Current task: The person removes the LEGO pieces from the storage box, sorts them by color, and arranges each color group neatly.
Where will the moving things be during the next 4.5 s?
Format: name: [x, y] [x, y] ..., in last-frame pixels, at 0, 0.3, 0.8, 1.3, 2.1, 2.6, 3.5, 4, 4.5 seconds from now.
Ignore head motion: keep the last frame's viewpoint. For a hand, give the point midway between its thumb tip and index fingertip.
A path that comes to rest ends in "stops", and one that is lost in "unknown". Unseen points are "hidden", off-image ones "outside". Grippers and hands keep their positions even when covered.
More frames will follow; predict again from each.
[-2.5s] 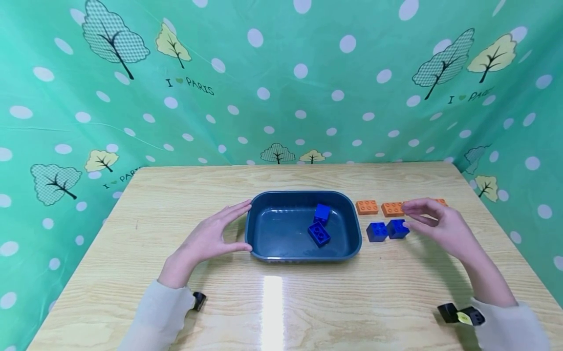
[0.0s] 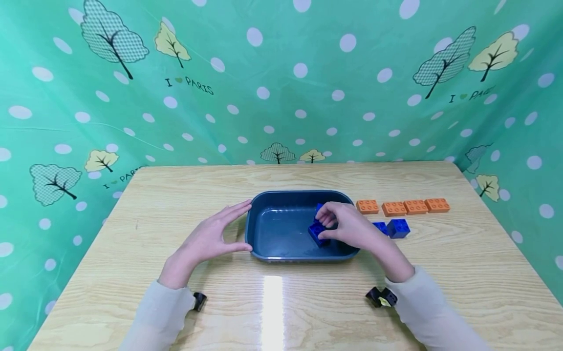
flat rectangular blue LEGO brick: [318, 233] [318, 232] [312, 244] [310, 242] [309, 223] [339, 215] [419, 207] [422, 223] [422, 225]
right hand: [316, 230] [314, 232] [303, 243] [300, 245] [303, 223] [337, 211] [428, 209] [431, 224] [429, 226]

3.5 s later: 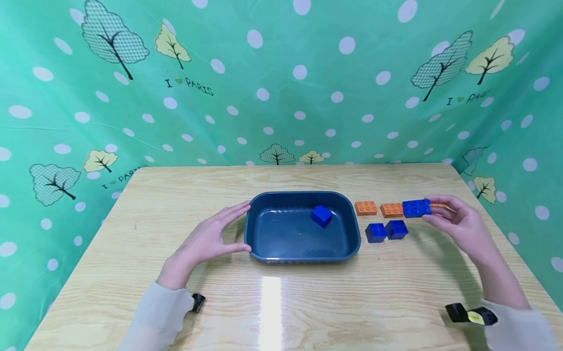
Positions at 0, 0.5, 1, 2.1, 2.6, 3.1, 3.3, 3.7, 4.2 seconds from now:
flat rectangular blue LEGO brick: [416, 208] [420, 224] stops
right hand: [426, 210] [429, 225] [427, 227] [432, 210] [411, 198] [379, 195] [363, 196] [339, 199] [318, 202]

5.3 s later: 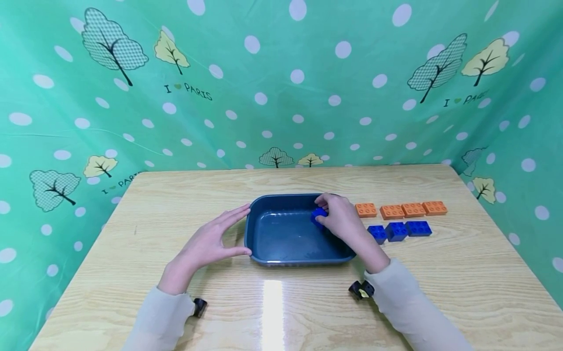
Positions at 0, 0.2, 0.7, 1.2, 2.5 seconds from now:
square blue LEGO brick: [319, 216] [318, 216] [312, 213] [341, 199] hidden
right hand: [313, 211] [313, 209] [312, 208] [343, 195] unknown

